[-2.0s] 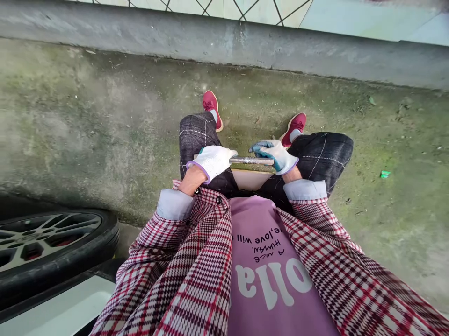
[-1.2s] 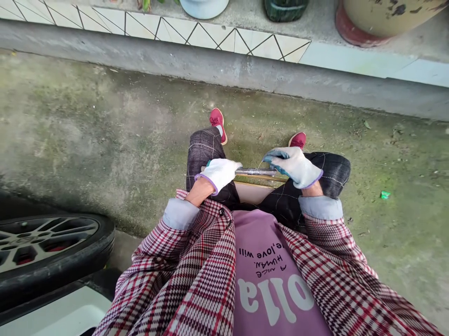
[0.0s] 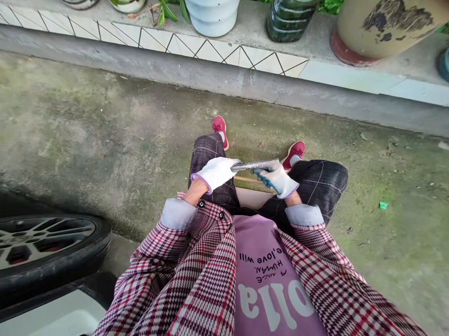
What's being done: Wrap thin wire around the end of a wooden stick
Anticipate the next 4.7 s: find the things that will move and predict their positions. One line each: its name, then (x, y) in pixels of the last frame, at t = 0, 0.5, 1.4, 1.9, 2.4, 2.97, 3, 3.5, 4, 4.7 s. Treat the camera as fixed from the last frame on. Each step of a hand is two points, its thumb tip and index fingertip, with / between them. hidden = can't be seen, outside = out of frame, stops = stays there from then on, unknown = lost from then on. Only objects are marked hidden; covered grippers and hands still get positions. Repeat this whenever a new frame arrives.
wire-wrapped wooden stick: (246, 167) (245, 170) (245, 170) (246, 176) (245, 169) (245, 176) (245, 176) (245, 168) (246, 177) (240, 157)
thin metal wire: (255, 167) (258, 170) (256, 174) (254, 173) (253, 171) (255, 173) (255, 173) (250, 170) (259, 171) (251, 158)
left hand: (235, 171)/(237, 172) (234, 173)/(237, 173) (234, 172)/(237, 172) (235, 176)/(239, 176) (234, 173)/(237, 172) (234, 176)/(238, 176) (234, 176)/(238, 176) (234, 171)/(236, 172) (235, 176)/(238, 178) (244, 163)/(244, 160)
right hand: (255, 172)/(253, 174) (274, 176)/(267, 176) (264, 185)/(259, 185) (264, 167)/(262, 168) (260, 182)/(256, 184) (265, 165)/(263, 167) (265, 165)/(263, 167) (257, 178)/(255, 180) (266, 168)/(265, 168) (258, 172)/(253, 173)

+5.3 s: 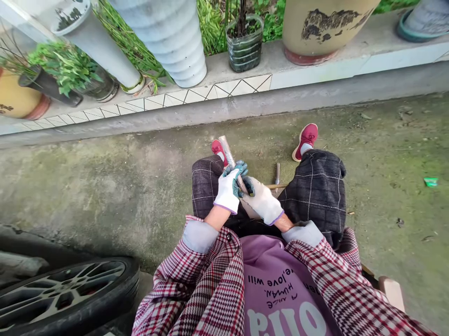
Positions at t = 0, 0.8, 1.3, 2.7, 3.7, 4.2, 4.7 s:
wire-wrapped wooden stick: (232, 164) (260, 175) (253, 196) (258, 175) (259, 177) (257, 166) (253, 189)
thin metal wire: (229, 157) (249, 171) (241, 189) (247, 172) (247, 173) (245, 167) (240, 179)
left hand: (241, 168)/(239, 165) (243, 178)/(243, 177) (235, 183)/(236, 182) (238, 182)/(240, 181) (241, 178)/(243, 178) (245, 173)/(246, 174) (239, 172)/(241, 172)
right hand: (244, 192)/(241, 181) (267, 188)/(259, 188) (262, 203)/(261, 202) (263, 186)/(260, 185) (269, 186)/(267, 184) (266, 178)/(261, 176) (266, 193)/(264, 194)

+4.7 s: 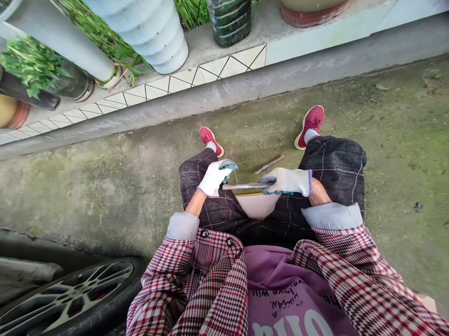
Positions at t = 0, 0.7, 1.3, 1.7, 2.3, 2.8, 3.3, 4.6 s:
wire-wrapped wooden stick: (252, 186) (255, 159) (251, 174) (256, 182) (257, 161) (252, 183) (257, 174) (259, 155)
thin metal wire: (236, 177) (238, 159) (235, 172) (239, 175) (240, 159) (237, 177) (242, 172) (242, 157)
right hand: (267, 190)/(265, 191) (259, 172)/(262, 172) (265, 187)/(259, 183) (272, 187)/(267, 187) (263, 172)/(264, 172) (268, 193)/(265, 190) (268, 182)/(267, 180) (263, 168)/(266, 170)

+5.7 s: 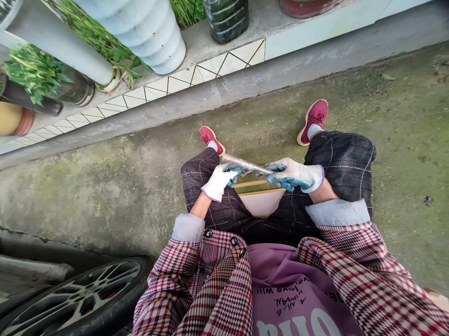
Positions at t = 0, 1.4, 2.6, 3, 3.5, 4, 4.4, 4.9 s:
wire-wrapped wooden stick: (254, 168) (260, 175) (263, 174) (262, 154) (263, 163) (264, 171) (262, 157) (258, 182)
thin metal wire: (243, 167) (246, 172) (247, 171) (248, 156) (245, 176) (249, 168) (247, 159) (246, 177)
right hand: (265, 181)/(260, 178) (271, 181)/(269, 179) (272, 179)/(271, 178) (268, 170)/(266, 167) unknown

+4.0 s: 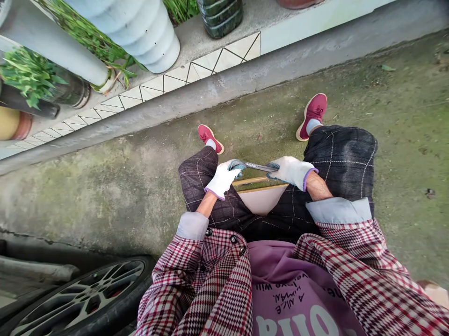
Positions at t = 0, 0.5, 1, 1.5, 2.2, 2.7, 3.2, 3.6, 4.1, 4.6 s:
wire-wrapped wooden stick: (262, 168) (260, 154) (256, 179) (257, 170) (259, 156) (257, 181) (260, 167) (262, 156) (266, 142) (265, 135)
thin metal wire: (247, 165) (245, 157) (244, 175) (246, 169) (244, 158) (243, 174) (246, 166) (247, 159) (250, 150) (247, 149)
left hand: (242, 169)/(244, 168) (245, 166)/(245, 167) (241, 167)/(241, 165) (240, 167)/(241, 165) (244, 169)/(247, 168) (239, 166)/(241, 164) (239, 164)/(241, 162) (249, 171)/(249, 170) (251, 170)/(252, 170) (246, 166)/(248, 164)
right hand: (270, 175)/(271, 174) (265, 166)/(266, 166) (272, 186)/(270, 184) unknown

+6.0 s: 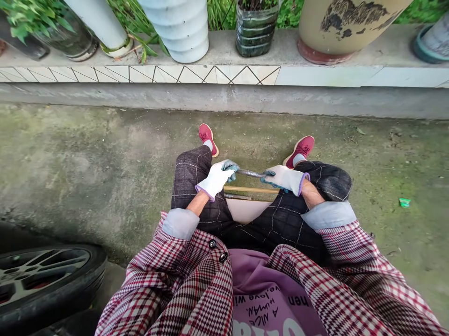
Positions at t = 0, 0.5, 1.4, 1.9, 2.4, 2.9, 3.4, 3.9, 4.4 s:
wire-wrapped wooden stick: (258, 175) (258, 166) (262, 158) (261, 158) (252, 191) (256, 180) (256, 166) stops
thin metal wire: (243, 171) (245, 168) (250, 161) (251, 162) (249, 186) (248, 178) (251, 167) stops
left hand: (238, 170)/(238, 170) (243, 180)/(243, 180) (242, 174)/(246, 172) (246, 177)/(251, 172) (248, 181)/(248, 178) (243, 176)/(244, 176) (251, 173)/(249, 172) (244, 170)/(246, 171) (241, 166)/(245, 172)
right hand: (262, 178)/(268, 181) (259, 172)/(264, 175) (262, 166)/(262, 166) (261, 166)/(262, 166) (259, 193)/(259, 190) (256, 184)/(259, 184) (256, 172)/(258, 174) stops

